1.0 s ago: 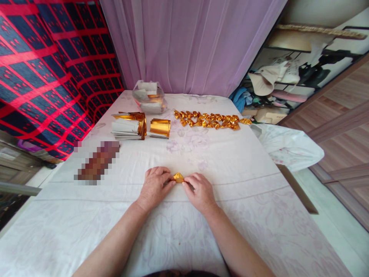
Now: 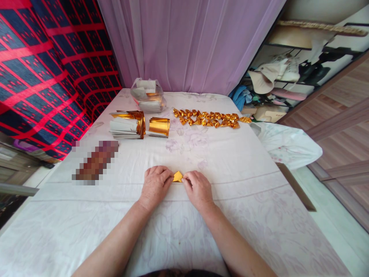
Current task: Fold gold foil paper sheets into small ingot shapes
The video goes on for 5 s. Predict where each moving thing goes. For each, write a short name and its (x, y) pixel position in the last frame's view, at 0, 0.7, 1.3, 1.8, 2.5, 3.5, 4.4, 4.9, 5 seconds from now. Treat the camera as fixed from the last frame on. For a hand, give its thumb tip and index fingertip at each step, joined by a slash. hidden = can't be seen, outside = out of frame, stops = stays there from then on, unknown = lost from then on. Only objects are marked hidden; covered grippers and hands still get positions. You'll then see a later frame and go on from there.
right hand: (185, 178)/(184, 181) (186, 177)/(183, 180) (181, 179)/(184, 180) (188, 179)/(183, 178) (179, 175)/(176, 176) (183, 170)/(180, 170) (190, 181)/(181, 179) (186, 187)/(179, 179) (181, 190)/(175, 179)

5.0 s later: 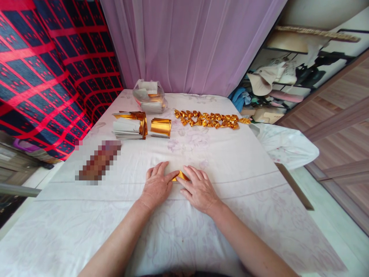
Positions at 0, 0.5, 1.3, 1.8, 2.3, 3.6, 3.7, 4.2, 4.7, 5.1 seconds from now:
folded gold foil ingot: (179, 176) (180, 177) (179, 174) (180, 166) (184, 152) (186, 153) (187, 154) (185, 152) stops
left hand: (169, 180)/(178, 173) (168, 180)/(178, 173) (173, 178)/(175, 176) (173, 165)/(173, 168) (177, 149)/(177, 151) (180, 154)/(179, 157) (182, 156)/(179, 158) (179, 152)/(178, 156) stops
right hand: (183, 189)/(177, 179) (193, 190)/(186, 181) (186, 178)/(182, 175) (188, 167)/(182, 167) (188, 154)/(185, 154) (192, 153)/(189, 153) (193, 153)/(189, 153) (192, 152)/(190, 150) (192, 152)/(189, 154) (192, 154)/(189, 156)

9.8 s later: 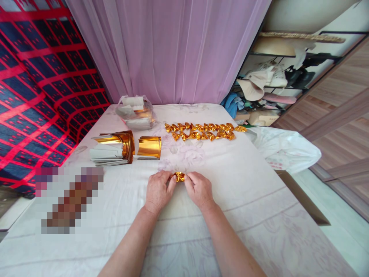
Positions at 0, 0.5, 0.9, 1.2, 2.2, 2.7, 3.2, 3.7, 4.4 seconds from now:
folded gold foil ingot: (180, 177) (179, 174) (194, 161) (226, 146) (242, 143) stops
left hand: (174, 176)/(174, 179) (173, 174)/(172, 174) (166, 170)/(168, 172) (166, 170)/(168, 172) (169, 172)/(170, 174) (169, 173)/(170, 174) (169, 172)/(170, 174) (169, 173)/(170, 174) (142, 171)/(147, 171)
right hand: (187, 176)/(186, 182) (188, 176)/(188, 184) (205, 167)/(202, 172) (231, 154)/(229, 158) (246, 149)/(245, 150) (242, 148)/(243, 151) (244, 149)/(244, 151) (233, 154)/(232, 157) (174, 161)/(172, 156)

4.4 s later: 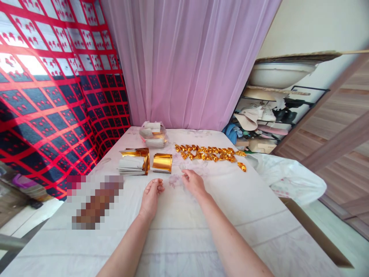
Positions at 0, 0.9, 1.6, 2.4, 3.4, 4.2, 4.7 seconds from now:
gold foil paper sheet: (163, 162) (164, 161) (176, 172) (187, 186) (187, 186) (188, 199) (189, 192)
left hand: (159, 179)/(161, 181) (152, 177)/(154, 179) (152, 177)/(155, 180) (161, 182)/(162, 183) (178, 200)/(181, 197) (179, 201)/(182, 199) (173, 196)/(174, 187)
right hand: (183, 176)/(181, 172) (169, 172)/(169, 175) (189, 188)/(186, 189) (212, 198)/(203, 197) (197, 179)/(195, 179) (204, 187)/(203, 185) (208, 191)/(208, 195)

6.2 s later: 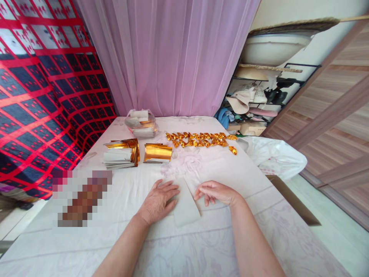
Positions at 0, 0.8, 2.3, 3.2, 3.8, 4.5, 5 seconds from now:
left hand: (175, 201)/(181, 194) (179, 210)/(181, 194) (173, 200)/(180, 189) (178, 230)/(175, 212) (175, 209)/(175, 210) (172, 207)/(172, 187) (187, 226)/(187, 205)
right hand: (198, 189)/(196, 196) (187, 189)/(183, 181) (180, 229)/(175, 223) (189, 220)/(184, 215) (188, 216)/(184, 206) (189, 198)/(190, 205) (188, 196)/(192, 204)

